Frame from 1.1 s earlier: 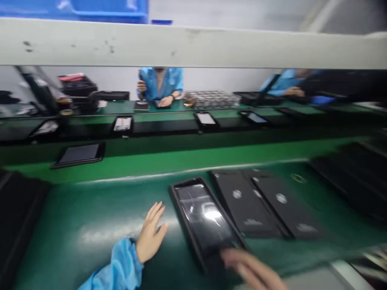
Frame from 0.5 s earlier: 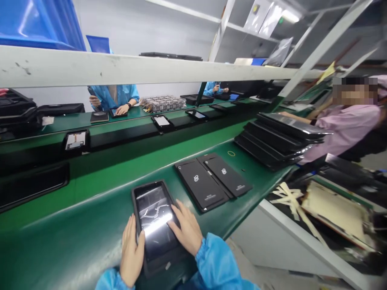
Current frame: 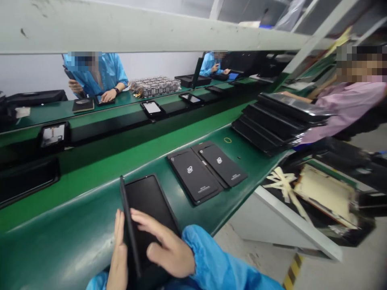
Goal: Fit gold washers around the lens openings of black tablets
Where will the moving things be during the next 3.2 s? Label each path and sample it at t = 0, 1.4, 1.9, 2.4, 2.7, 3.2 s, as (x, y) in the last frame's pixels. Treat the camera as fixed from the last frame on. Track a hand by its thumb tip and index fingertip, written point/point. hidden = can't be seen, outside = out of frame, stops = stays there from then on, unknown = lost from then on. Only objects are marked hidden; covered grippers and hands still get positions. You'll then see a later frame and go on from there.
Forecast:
black tablet: (131, 226) (145, 225) (111, 218) stops
left hand: (117, 241)/(121, 220) (112, 289)/(115, 261) unknown
right hand: (147, 246)/(135, 213) (164, 213)/(166, 201) unknown

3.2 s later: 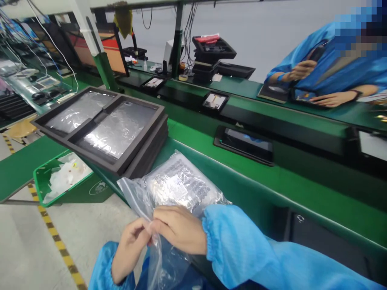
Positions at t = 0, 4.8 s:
clear plastic zip bag: (172, 209) (371, 274)
stack of black washer sheets: (181, 187) outside

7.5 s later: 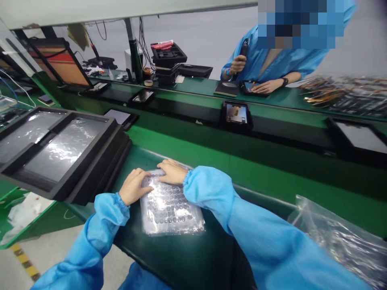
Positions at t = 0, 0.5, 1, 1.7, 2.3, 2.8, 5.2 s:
sheet of gold washers: hidden hidden hidden hidden (236, 205) (232, 188) (244, 193)
left hand: (150, 186)/(150, 176) (161, 186)/(161, 183) (129, 188)/(132, 188) (125, 181)/(129, 183) (134, 208)/(141, 193) (144, 206)/(140, 186) (160, 202)/(153, 186)
right hand: (156, 180)/(156, 170) (164, 175)/(163, 175) (165, 171)/(163, 172) (165, 165)/(167, 169) (211, 152)/(218, 168) (202, 200)/(199, 194) (261, 195)/(254, 194)

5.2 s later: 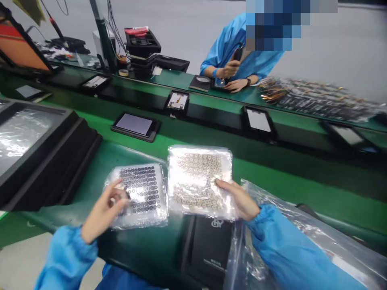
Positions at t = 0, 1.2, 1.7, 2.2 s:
stack of black washer sheets: (140, 195) (136, 210) (174, 218) (266, 239)
sheet of gold washers: (201, 182) (148, 183) (156, 185) (171, 190)
left hand: (123, 198)/(120, 182) (122, 198)/(126, 193) unknown
right hand: (213, 182)/(210, 182) (162, 182)/(158, 181) unknown

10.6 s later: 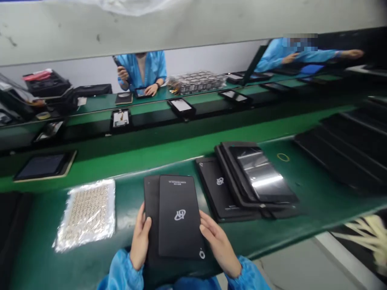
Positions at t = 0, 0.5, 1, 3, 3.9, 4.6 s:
black tablet: (180, 216) (177, 198) (158, 215) hidden (230, 165) (230, 165)
black tablet: (42, 166) (42, 166) (42, 166) hidden (100, 228) (147, 204)
black foam pad: (169, 230) (159, 227) (157, 231) stops
black foam pad with yellow edge: (47, 168) (47, 168) (47, 168) hidden (105, 230) (134, 216)
left hand: (149, 214)/(143, 203) (140, 212)/(137, 200) (131, 222)/(135, 210) unknown
right hand: (202, 224)/(193, 209) (203, 202)/(198, 194) (133, 196)/(132, 193) unknown

